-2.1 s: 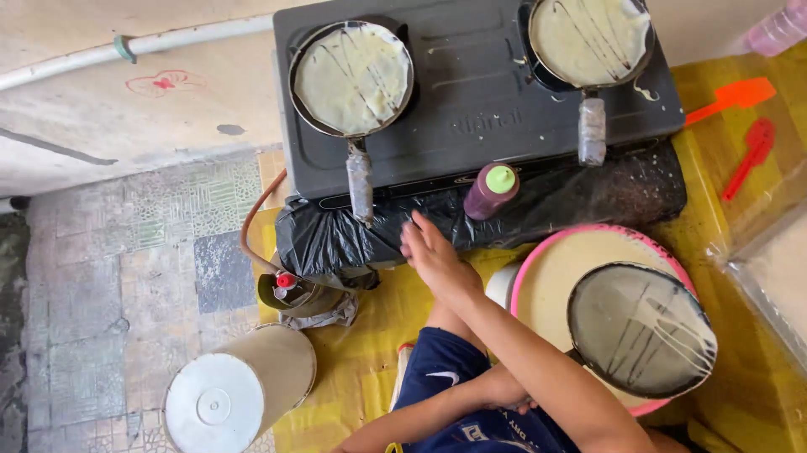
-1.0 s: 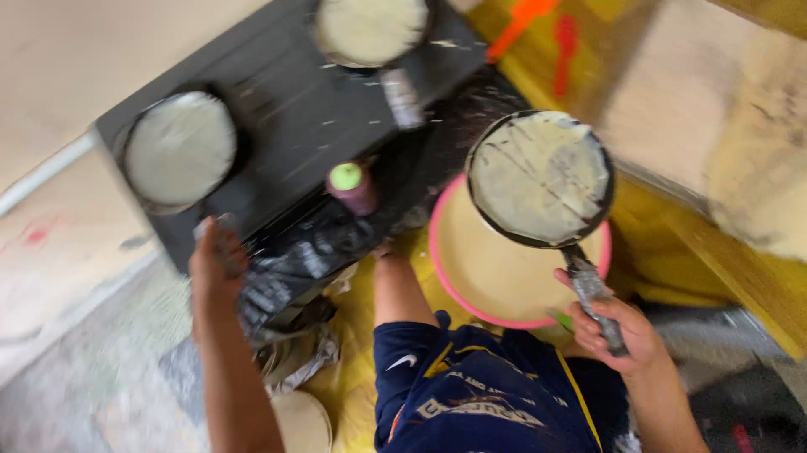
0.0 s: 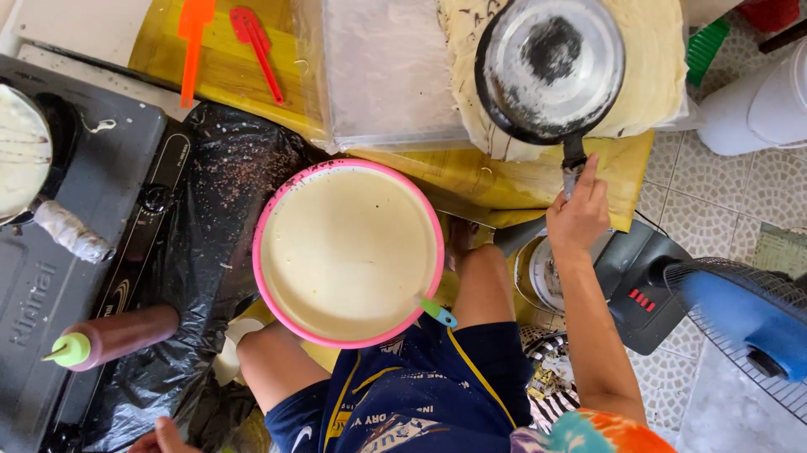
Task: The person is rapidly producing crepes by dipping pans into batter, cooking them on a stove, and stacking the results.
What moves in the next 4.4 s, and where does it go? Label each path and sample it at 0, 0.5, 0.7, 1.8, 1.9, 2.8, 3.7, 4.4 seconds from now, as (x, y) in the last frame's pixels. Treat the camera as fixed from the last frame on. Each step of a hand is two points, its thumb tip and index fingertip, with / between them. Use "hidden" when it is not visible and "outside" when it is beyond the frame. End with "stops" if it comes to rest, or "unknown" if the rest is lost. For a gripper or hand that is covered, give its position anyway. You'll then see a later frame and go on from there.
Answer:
black frying pan with wrapped handle: (551, 68) (117, 235) (122, 224) outside outside (595, 95) (323, 293) outside
squeeze bottle with green cap: (119, 337) (119, 337) (119, 337) (119, 337) (119, 337) (119, 337) (119, 337) (171, 322)
chocolate-striped crepe: (479, 107) (479, 107) (479, 107) (520, 88) (530, 79) (532, 57) hidden hidden
right hand: (570, 192)/(596, 157) (321, 326)/(291, 383) (360, 289)/(358, 287) (542, 99)/(541, 87) (555, 98)/(555, 82) (660, 197)/(670, 189) (463, 365)/(452, 351) (154, 348)/(157, 290)

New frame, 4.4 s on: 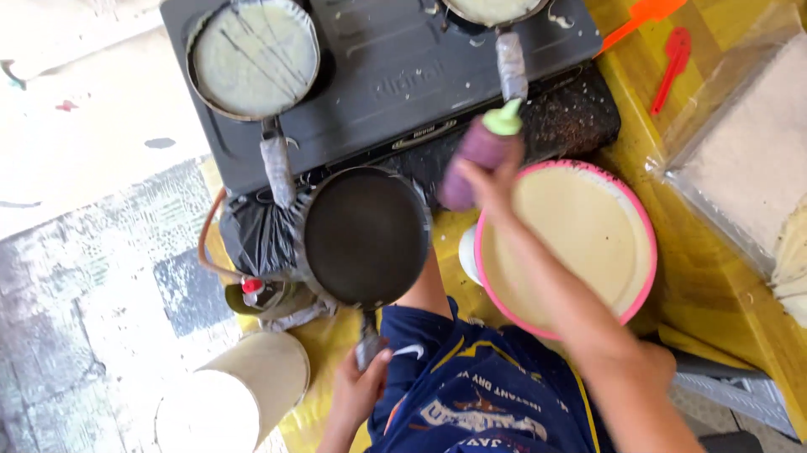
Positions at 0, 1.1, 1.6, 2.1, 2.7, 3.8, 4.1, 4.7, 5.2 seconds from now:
black frying pan with wrapped handle: (364, 237) (487, 220) (314, 166) (438, 163) (553, 161) (616, 119) (540, 190) (549, 211) (559, 214)
squeeze bottle with green cap: (479, 159) (624, 225) (437, 144) stops
ladle with green handle: (601, 346) (601, 346) (601, 346) (601, 346) (601, 346) (601, 346) (601, 346) (593, 331) (680, 292)
left hand: (389, 347)/(383, 353) (461, 332)/(445, 349) (363, 321)/(388, 329) (302, 301)/(310, 295) (274, 284)/(255, 282) (263, 285)/(226, 280) (513, 362)/(508, 313) (506, 334)/(493, 335) (498, 283)/(469, 283)
right hand: (458, 164)/(497, 130) (592, 232)/(634, 188) (429, 182)/(473, 140) (466, 273)/(450, 254) (577, 262)/(557, 241) (637, 304)/(586, 306) (610, 326)/(541, 342) (610, 344)/(611, 331) (735, 336)/(734, 334)

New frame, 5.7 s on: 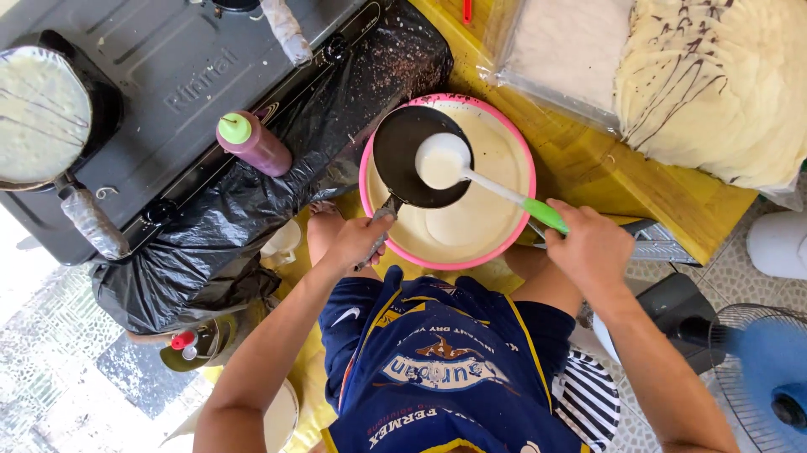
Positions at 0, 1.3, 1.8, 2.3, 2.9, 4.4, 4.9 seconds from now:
black frying pan with wrapped handle: (421, 156) (470, 180) (480, 177) (429, 158) (437, 161) outside outside
black frying pan with wrapped handle: (280, 20) (280, 20) (280, 20) (280, 20) (280, 20) outside (558, 69)
ladle with green handle: (492, 186) (512, 179) (532, 175) (524, 201) (506, 235) (509, 258) (509, 258)
chocolate-striped crepe: outside outside outside outside outside outside (559, 66)
left hand: (390, 216)/(384, 238) (437, 239)/(425, 260) (443, 258)/(432, 274) (388, 233)/(362, 234) (377, 224)/(357, 232) (338, 95)/(351, 122) outside/(295, 25)
right hand: (551, 231)/(552, 203) (558, 239)/(566, 209) (568, 244)/(578, 212) (563, 246)/(565, 225) (532, 262)/(528, 249) outside (595, 203)/(559, 181)

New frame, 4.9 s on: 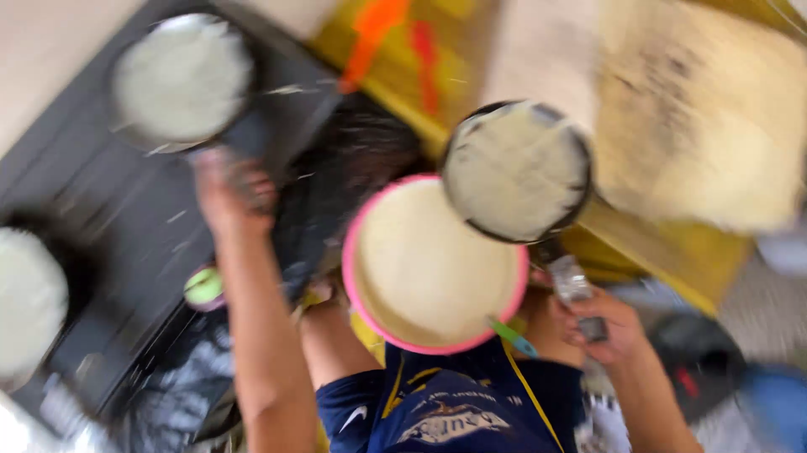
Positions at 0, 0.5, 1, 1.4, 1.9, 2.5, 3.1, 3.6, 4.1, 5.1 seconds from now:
black frying pan with wrapped handle: (183, 82) (196, 99) stops
black frying pan with wrapped handle: (517, 171) (755, 197) outside (708, 9) (752, 13) outside (427, 22) (461, 55) (448, 38) (474, 7)
chocolate-striped crepe: (517, 171) (738, 193) outside (664, 29) (669, 14) (627, 16) outside (656, 5) (633, 30) (627, 50)
left hand: (205, 160)/(249, 167) (426, 299)/(444, 316) (570, 259)/(557, 258) (500, 274)/(501, 279) (546, 226)/(535, 236) (474, 106)/(464, 101) (450, 157)/(444, 155) (476, 176)/(467, 173) (480, 169)/(470, 165) (513, 155)/(498, 141)
right hand: (577, 309)/(539, 277) (655, 313)/(664, 296) (733, 307)/(714, 261) (703, 121)/(733, 75) (708, 88)/(723, 55) (606, 32)/(623, 7) outside (649, 15)/(642, 33) (617, 35)/(604, 28) (633, 4)/(631, 0)

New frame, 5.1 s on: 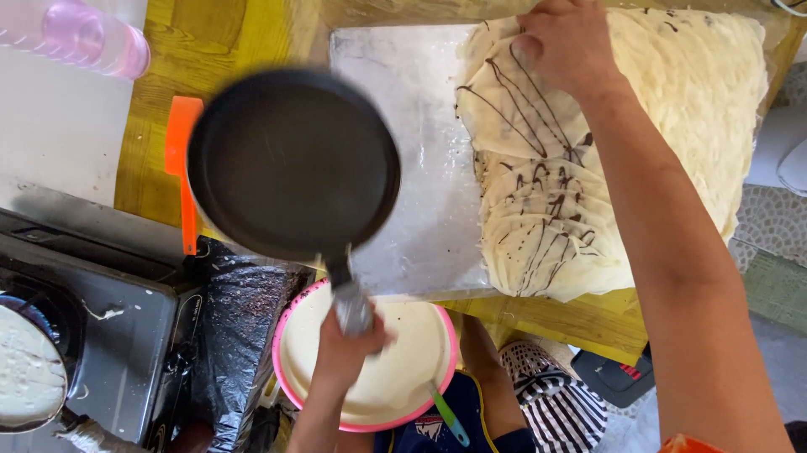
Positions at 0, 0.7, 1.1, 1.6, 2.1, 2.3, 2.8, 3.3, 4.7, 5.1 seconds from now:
black frying pan with wrapped handle: (294, 164) outside outside (418, 14) (588, 135) (611, 144) (605, 142) (510, 174) outside (364, 450)
squeeze bottle with green cap: (192, 439) (192, 439) (192, 439) (192, 439) (192, 439) (192, 439) (192, 439) (192, 439) outside outside
chocolate-striped crepe: (540, 255) (540, 255) (540, 255) (540, 255) (544, 260) (546, 263) (557, 257) (550, 263) stops
chocolate-striped crepe: (523, 94) (550, 112) (555, 125) (511, 100) stops
left hand: (392, 328)/(374, 308) (508, 112)/(499, 73) (537, 87)/(527, 36) (496, 134)/(491, 113) (551, 238)/(542, 218) (562, 238)/(555, 218) (572, 223)/(560, 204) (528, 252)/(517, 237) outside outside
right hand: (521, 34)/(519, 23) (569, 70)/(559, 70) (615, 63)/(612, 46) (611, 116)/(616, 83) (578, 258)/(589, 257) (585, 252)/(587, 253) (623, 234)/(624, 231) (629, 243)/(630, 239) outside outside

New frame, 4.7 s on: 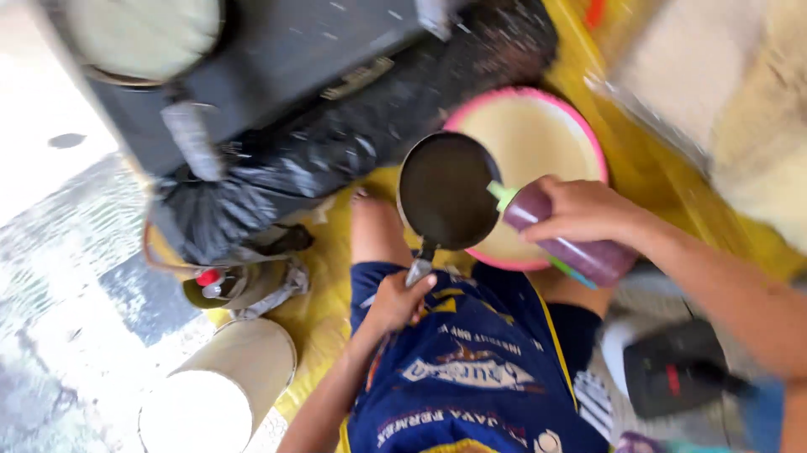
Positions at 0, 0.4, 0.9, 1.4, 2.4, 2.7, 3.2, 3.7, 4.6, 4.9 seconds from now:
black frying pan with wrapped handle: (450, 190) (536, 210) (426, 139) (270, 149) (508, 160) (512, 157) (507, 137) (550, 134) (589, 189) (596, 195)
squeeze bottle with green cap: (565, 233) (588, 271) (577, 143) (373, 87) stops
ladle with green handle: (570, 272) (570, 272) (570, 272) (588, 258) (633, 221) (603, 210) (622, 164) (619, 204) (653, 206) (660, 197)
left hand: (433, 282)/(419, 299) (494, 287)/(475, 300) (417, 263)/(407, 279) (342, 292)/(340, 292) (448, 225)/(419, 224) (468, 212)/(449, 229) (465, 205)/(457, 229) (506, 226)/(500, 244) (519, 264)/(501, 271) (516, 266)/(498, 275)
right hand: (518, 242)/(536, 196) (575, 273)/(579, 240) (543, 149)/(573, 102) (397, 144)/(432, 89) (676, 258)/(679, 252) (646, 268)/(649, 239) (659, 233)/(662, 204) (677, 275)/(672, 244) (691, 286)/(700, 259) (685, 279)/(704, 252)

